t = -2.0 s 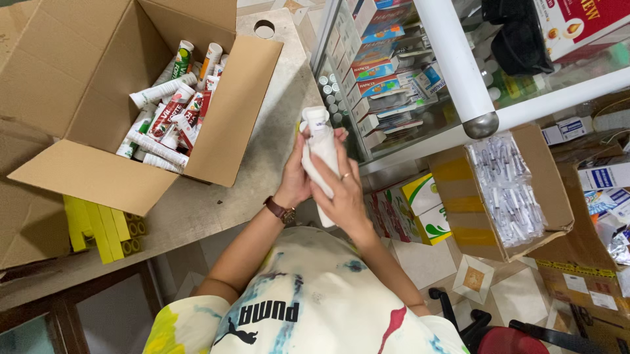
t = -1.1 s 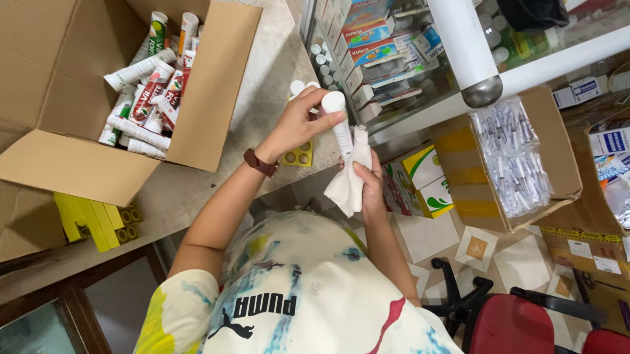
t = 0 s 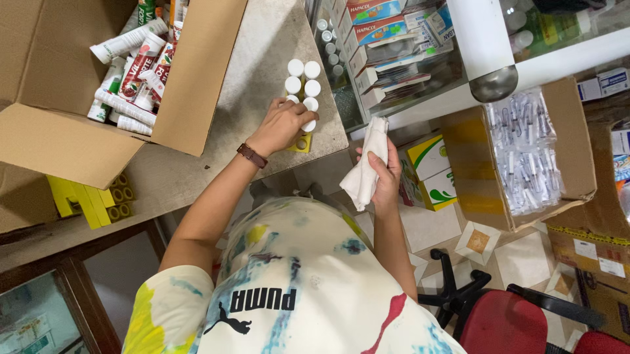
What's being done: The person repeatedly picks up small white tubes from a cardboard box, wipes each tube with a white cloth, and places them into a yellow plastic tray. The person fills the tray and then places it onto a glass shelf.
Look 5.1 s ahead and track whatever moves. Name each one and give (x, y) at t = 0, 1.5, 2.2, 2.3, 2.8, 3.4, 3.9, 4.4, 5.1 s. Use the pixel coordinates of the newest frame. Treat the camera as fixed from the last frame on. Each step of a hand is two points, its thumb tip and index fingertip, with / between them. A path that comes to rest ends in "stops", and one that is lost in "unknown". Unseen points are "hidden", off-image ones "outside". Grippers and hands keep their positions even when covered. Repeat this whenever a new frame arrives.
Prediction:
white cloth: (365, 169) (354, 167) (352, 172) (352, 172) (349, 173) (344, 170) (288, 154) (174, 112) (190, 115)
left hand: (304, 130)/(314, 120) (305, 133)/(319, 120) (291, 129)/(294, 112) (290, 132)/(296, 114) (304, 135)/(295, 121) (308, 130)/(295, 116) (224, 138)/(217, 123) (109, 138)/(86, 116) (111, 134)/(31, 89)
right hand: (371, 154)/(378, 134) (357, 154)/(362, 134) (356, 157)/(361, 137) (355, 157)/(360, 137) (352, 159)/(357, 139) (346, 157)/(351, 138) (287, 140)/(290, 111) (167, 93)/(175, 69) (186, 105)/(199, 86)

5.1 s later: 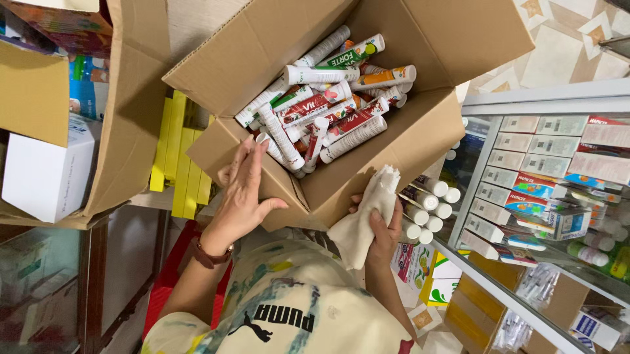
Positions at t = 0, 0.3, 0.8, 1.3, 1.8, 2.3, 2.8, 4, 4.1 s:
white cloth: (365, 216) (366, 219) (367, 227) (370, 238) (398, 268) (468, 314) (475, 329) (463, 321) (461, 322)
white and purple tube: hidden hidden hidden (373, 120) (408, 188) (472, 304) (502, 302) (453, 287) (453, 286)
left hand: (289, 204)/(255, 143) (301, 194)/(321, 142) (373, 126)/(379, 120) (372, 129)/(381, 112) (357, 198)/(356, 184) (428, 336)/(452, 346) (484, 315)/(499, 276) (449, 260)/(467, 246) (446, 257)/(464, 249)
right hand: (373, 212)/(383, 187) (375, 213)/(386, 187) (377, 216)/(389, 191) (380, 227)/(388, 200) (423, 261)/(425, 219) (496, 305)/(490, 255) (469, 319)/(497, 303) (468, 308)/(494, 290) (457, 308)/(485, 295)

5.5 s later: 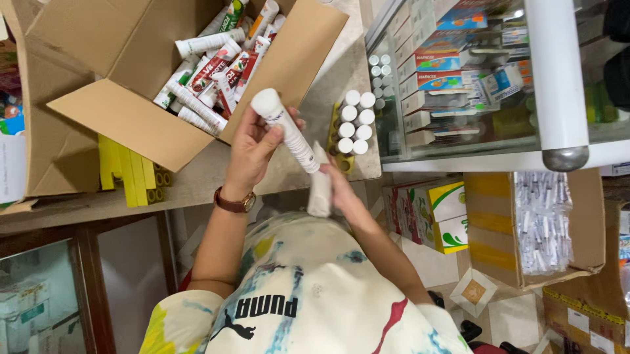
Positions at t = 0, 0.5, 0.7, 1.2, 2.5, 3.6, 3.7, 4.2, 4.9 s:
white cloth: (320, 187) (307, 172) (302, 166) (290, 151) stops
white and purple tube: (359, 148) (359, 148) (359, 148) (359, 148) (359, 148) (359, 148) (359, 148) (365, 147) (369, 193)
white and purple tube: (286, 131) (312, 149) (333, 146) (356, 157) (349, 161) (336, 160) (336, 160) (339, 166) (335, 212)
yellow plastic tray with holes: (343, 138) (343, 138) (343, 138) (343, 138) (343, 138) (348, 136) (346, 135) (351, 148) (356, 193)
left hand: (280, 129)/(276, 99) (315, 161)/(313, 134) (337, 160)/(333, 136) (357, 168)/(353, 149) (321, 144)/(324, 140) (328, 144)/(331, 146) (329, 142)/(331, 144) (331, 141)/(336, 140) (329, 178)/(333, 168)
right hand: (322, 167)/(320, 151) (284, 156)/(288, 146) (327, 178)/(327, 169) (341, 160)/(366, 157) (350, 166)/(355, 152) (345, 162)/(348, 159) (343, 164)/(351, 164) (348, 175)/(350, 177) (366, 215)/(362, 195)

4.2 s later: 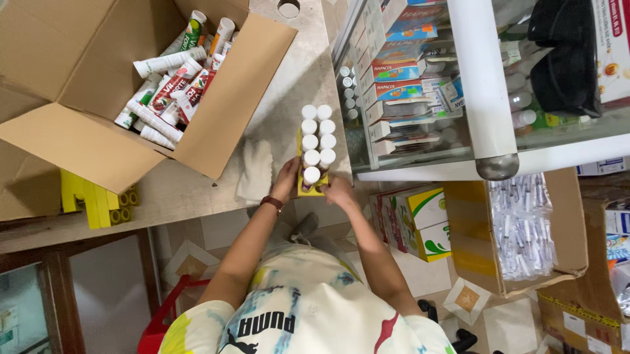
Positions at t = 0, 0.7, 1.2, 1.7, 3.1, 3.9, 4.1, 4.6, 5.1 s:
white and purple tube: (327, 158) (332, 207) (435, 325) (497, 296) (421, 178) (417, 173) (417, 176) (418, 176) (408, 138)
white and purple tube: (310, 178) (305, 225) (378, 319) (421, 294) (406, 166) (400, 161) (400, 163) (400, 163) (391, 128)
yellow plastic tray with holes: (314, 160) (312, 202) (378, 268) (437, 250) (397, 165) (393, 158) (393, 160) (392, 157) (379, 124)
left hand: (298, 154)/(305, 152) (297, 190)/(302, 180) (361, 250)/(366, 236) (424, 233)/(428, 222) (396, 184)/(391, 162) (389, 180)/(385, 161) (388, 182)/(384, 163) (381, 183)/(378, 164) (382, 187)/(383, 174)
right hand: (319, 186)/(323, 188) (334, 226)/(331, 206) (383, 305)/(376, 276) (427, 285)/(422, 262) (406, 178)/(404, 167) (395, 176)/(407, 174) (410, 184)/(425, 169) (385, 178)/(400, 171) (376, 144)/(389, 137)

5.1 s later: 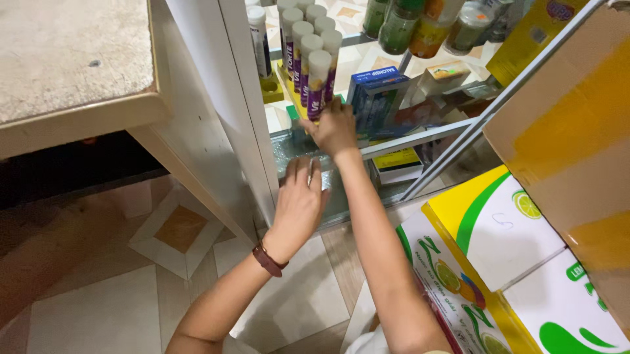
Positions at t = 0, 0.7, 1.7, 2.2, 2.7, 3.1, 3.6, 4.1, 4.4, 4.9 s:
white and purple tube: (331, 57) (300, 35) hidden hidden hidden hidden hidden hidden hidden hidden
white and purple tube: (317, 86) (287, 61) hidden hidden hidden hidden hidden hidden hidden hidden
yellow plastic tray with holes: (304, 96) (286, 82) outside outside outside hidden hidden hidden hidden hidden
left hand: (327, 191)/(316, 158) (303, 195)/(299, 165) (311, 190)/(311, 167) (162, 329)/(179, 294) outside outside outside outside outside outside
right hand: (302, 123)/(324, 107) (293, 107)/(297, 83) outside outside outside outside outside outside outside outside

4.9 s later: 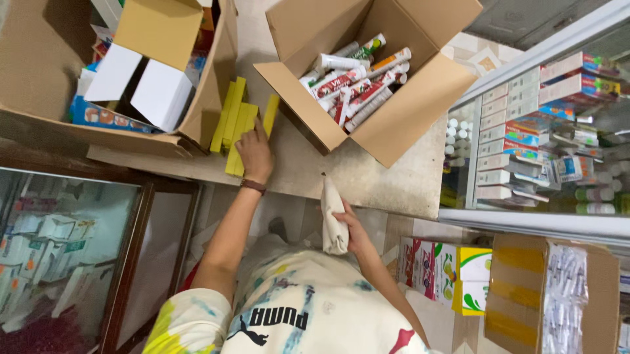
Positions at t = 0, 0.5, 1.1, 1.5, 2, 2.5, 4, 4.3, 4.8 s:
white cloth: (334, 216) (372, 213) (483, 227) (454, 226) (463, 238) (458, 240) (478, 262) (477, 268) (465, 259)
yellow plastic tray with holes: (268, 118) (351, 200) (428, 226) (447, 197) (436, 201) (431, 202) (416, 190) (413, 182) (405, 182)
left hand: (266, 143)/(254, 119) (349, 211)/(349, 196) (442, 213)/(455, 224) (450, 183)/(471, 193) (455, 190)/(448, 172) (436, 185)/(451, 195) (437, 188)/(434, 174) (433, 180)/(425, 168) (428, 183)/(428, 171)
right hand: (335, 215)/(333, 192) (371, 214)/(386, 188) (481, 228)/(495, 213) (435, 239)/(456, 223) (454, 243)/(474, 224) (454, 237)/(466, 219) (497, 253)/(479, 239) (491, 259)/(476, 244) (477, 250)/(462, 235)

